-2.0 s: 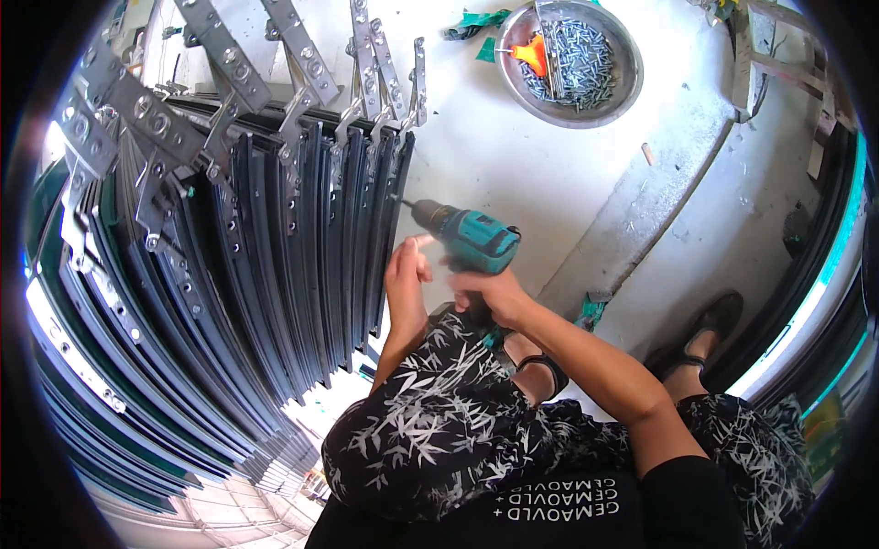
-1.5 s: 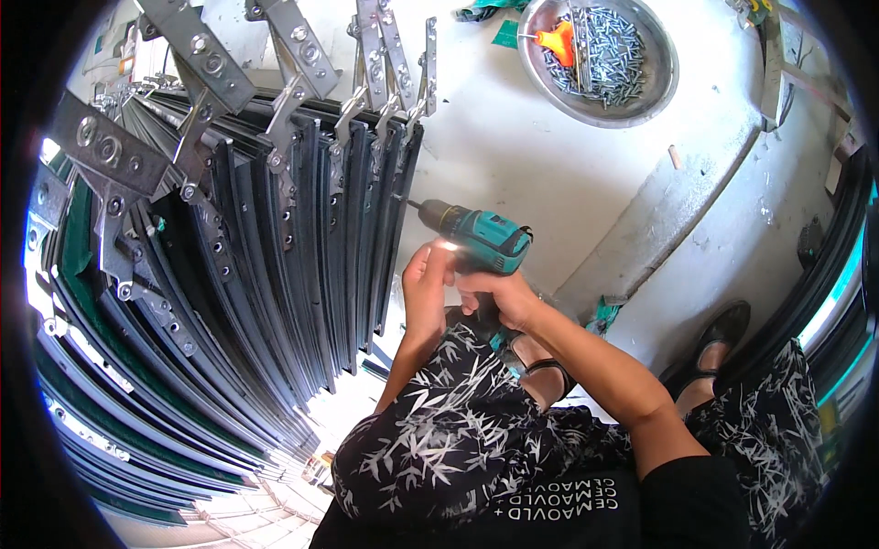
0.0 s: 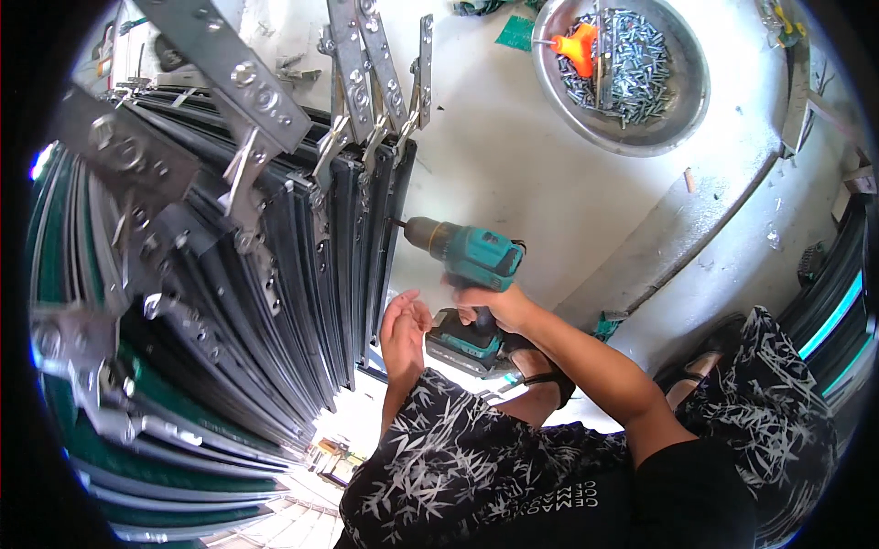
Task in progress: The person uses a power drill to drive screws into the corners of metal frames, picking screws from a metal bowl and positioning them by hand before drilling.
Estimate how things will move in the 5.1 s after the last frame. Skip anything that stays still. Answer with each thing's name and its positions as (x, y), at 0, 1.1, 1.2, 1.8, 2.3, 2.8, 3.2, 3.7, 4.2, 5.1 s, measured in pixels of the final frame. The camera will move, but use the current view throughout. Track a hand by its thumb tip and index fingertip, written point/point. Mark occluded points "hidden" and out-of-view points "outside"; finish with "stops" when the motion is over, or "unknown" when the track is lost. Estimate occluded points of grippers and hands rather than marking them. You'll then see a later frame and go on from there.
teal cordless drill: (474, 257) (537, 310) (534, 311) (548, 292) (554, 269) (528, 228) (513, 215) (503, 208) (495, 212) (493, 245)
small silver screw: hidden (407, 268) (404, 271) (430, 251) (454, 213) (441, 176) (423, 167) (414, 170) (407, 167) (399, 190)
left hand: (411, 308)/(418, 290) (397, 268)/(403, 258) (396, 271)/(402, 263) (367, 247)/(371, 203) (447, 57)/(447, 55) (404, 79)/(409, 76) (393, 83)/(398, 77) (396, 78)/(406, 68) (395, 271)/(399, 228) (380, 256)/(373, 253)
right hand: (457, 298)/(449, 284) (525, 363)/(512, 339) (522, 364)/(508, 341) (532, 350)/(519, 323) (526, 322)/(516, 294) (506, 288)/(495, 258) (489, 273)/(479, 247) (481, 267)/(470, 240) (472, 259)/(461, 240) (469, 282)/(467, 266)

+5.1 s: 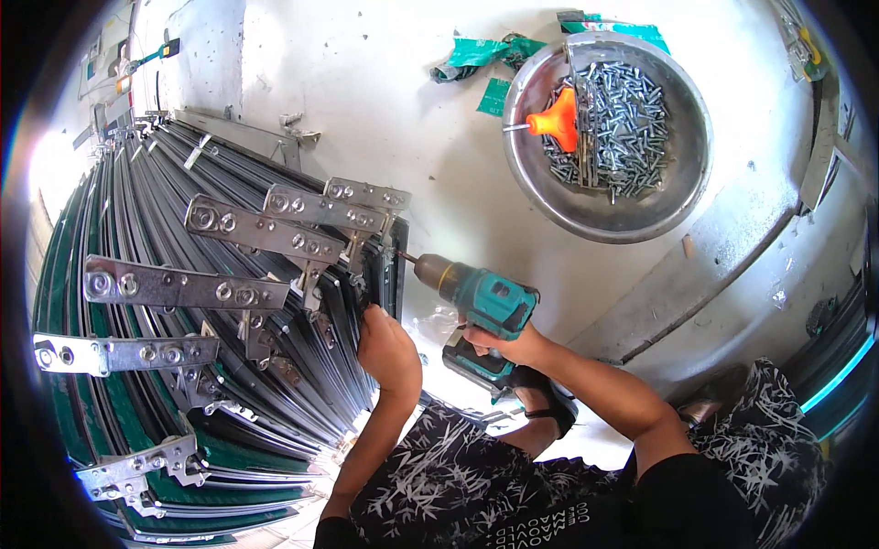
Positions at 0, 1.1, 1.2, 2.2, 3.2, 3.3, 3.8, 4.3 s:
teal cordless drill: (488, 301) (498, 300) (501, 294) (496, 299) (554, 316) (563, 335) (558, 413) (549, 410)
small silver screw: hidden hidden hidden hidden hidden hidden (382, 394) (374, 413)
left hand: (385, 312)/(378, 309) (387, 317)/(381, 313) (387, 317)/(382, 313) (389, 315)/(381, 310) (409, 340)/(409, 310) (405, 343)/(404, 312) (372, 396)/(381, 378) (365, 416)/(375, 404)
right hand: (465, 336)/(463, 322) (469, 333)/(466, 319) (469, 333)/(466, 319) (464, 331)/(462, 317) (521, 355)/(517, 327) (527, 370)/(522, 341) (523, 439)/(516, 426) (518, 431)/(514, 417)

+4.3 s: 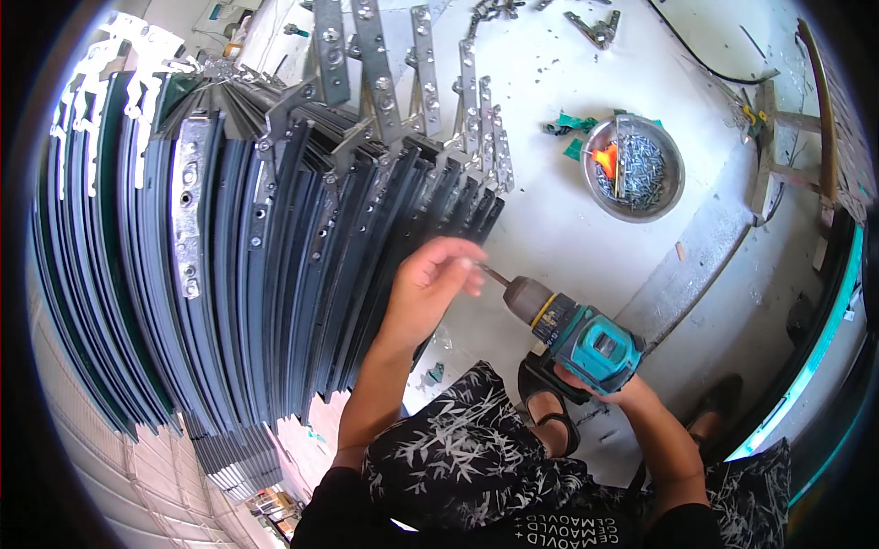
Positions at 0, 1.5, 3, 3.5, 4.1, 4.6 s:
teal cordless drill: (588, 343) (564, 288) (520, 269) (515, 301) (506, 303) (521, 298)
steel hinge arm: hidden (216, 29) (245, 86) (211, 96) stops
steel hinge arm: hidden hidden (320, 56) (399, 81) (348, 102) (315, 53)
small silver screw: (475, 262) (388, 159) hidden hidden hidden (402, 215)
left hand: (469, 259)/(480, 254) (202, 163)/(212, 116) (171, 119)/(164, 90) (399, 32)/(399, 17) (343, 52)/(336, 43) (383, 303)/(390, 291)
right hand: (556, 373)/(557, 350) (524, 329)/(516, 298) (477, 324)/(471, 288) (494, 347)/(491, 312) (480, 346)/(476, 312) (494, 334)/(498, 306)

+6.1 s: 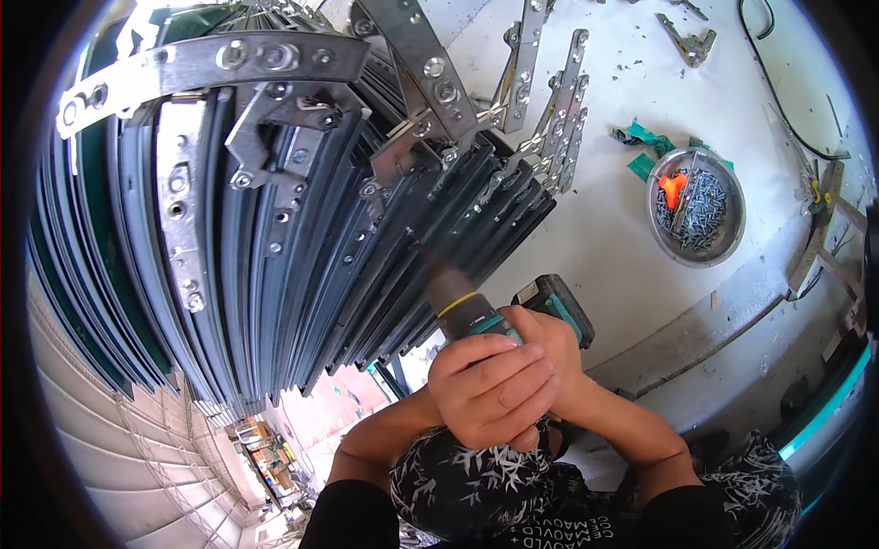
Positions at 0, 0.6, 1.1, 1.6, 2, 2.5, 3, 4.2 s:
teal cordless drill: (481, 323) (472, 317) (516, 363) (563, 359) (562, 358) (576, 363) (563, 363) (627, 338)
left hand: (542, 424)/(551, 382) (527, 429)/(537, 377) (560, 63)/(551, 49) (564, 103)/(535, 97) (690, 223)/(689, 220) (685, 247)/(687, 245) (693, 234)/(694, 231) (618, 241)/(630, 245)
right hand: (498, 351)/(506, 327) (499, 341)/(500, 310) (513, 371)/(524, 341) (558, 372)/(569, 347) (563, 368)/(573, 345) (571, 370)/(583, 342) (556, 378)/(568, 352) (610, 354)/(618, 335)

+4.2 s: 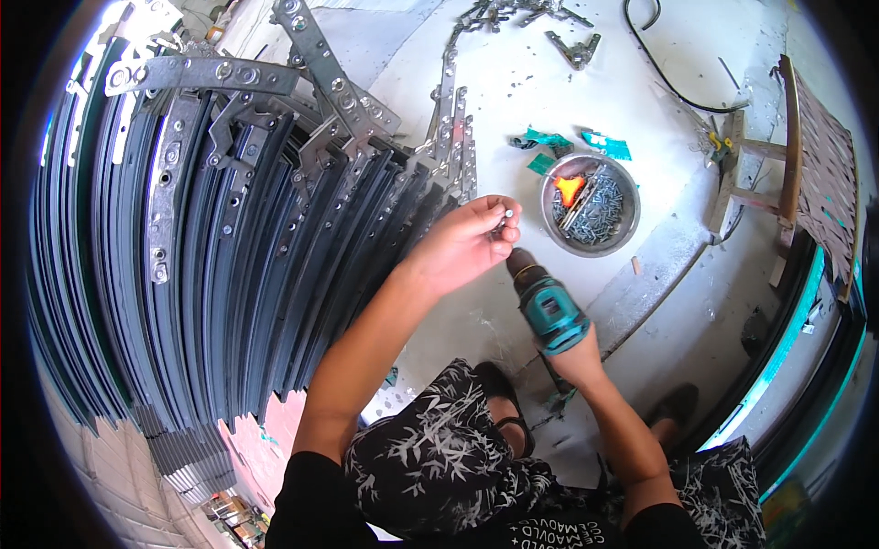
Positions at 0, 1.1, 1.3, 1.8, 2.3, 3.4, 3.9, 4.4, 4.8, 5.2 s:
teal cordless drill: (549, 310) (548, 333) (546, 332) (499, 281) (449, 256) (453, 244) (449, 253) stops
small silver screw: (504, 218) (442, 232) (438, 234) (385, 190) (363, 183) (362, 174) stops
left hand: (503, 208)/(515, 211) (438, 221)/(442, 234) (432, 221)/(437, 237) (359, 242)/(383, 256) (509, 303)/(495, 282) (520, 277)/(497, 252) (507, 287)/(484, 270) (502, 303)/(476, 277) (503, 298)/(476, 269) (487, 320)/(469, 293)
right hand: (536, 328)/(540, 311) (523, 360)/(525, 326) (521, 358)/(522, 325) (476, 319)/(475, 281) (443, 295)/(441, 251) (447, 292)/(447, 255) (447, 291)/(455, 265) (443, 288)/(454, 260) (447, 279)/(458, 257) (455, 270)/(460, 243)

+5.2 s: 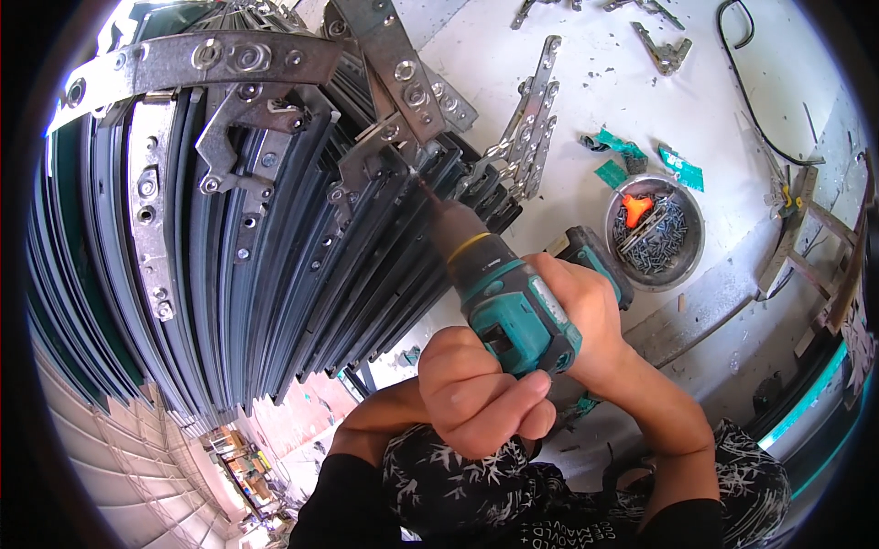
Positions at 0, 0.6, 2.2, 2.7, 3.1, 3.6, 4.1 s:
teal cordless drill: (511, 302) (510, 286) (559, 407) (552, 381) (518, 342) (504, 344) (499, 349)
small silver screw: hidden hidden (464, 307) (454, 277) (426, 238) (423, 242) (420, 245)
left hand: (551, 412)/(539, 381) (528, 356)/(538, 342) (452, 305)/(461, 287) (455, 289)/(469, 274) (431, 328)/(444, 328) (544, 411)/(530, 396) (524, 417)/(513, 403)
right hand: (513, 309)/(524, 278) (510, 304)/(517, 264) (535, 432)/(543, 396) (525, 401)/(530, 367) (500, 361)/(501, 320) (489, 359)/(501, 337) (490, 355)/(497, 328)

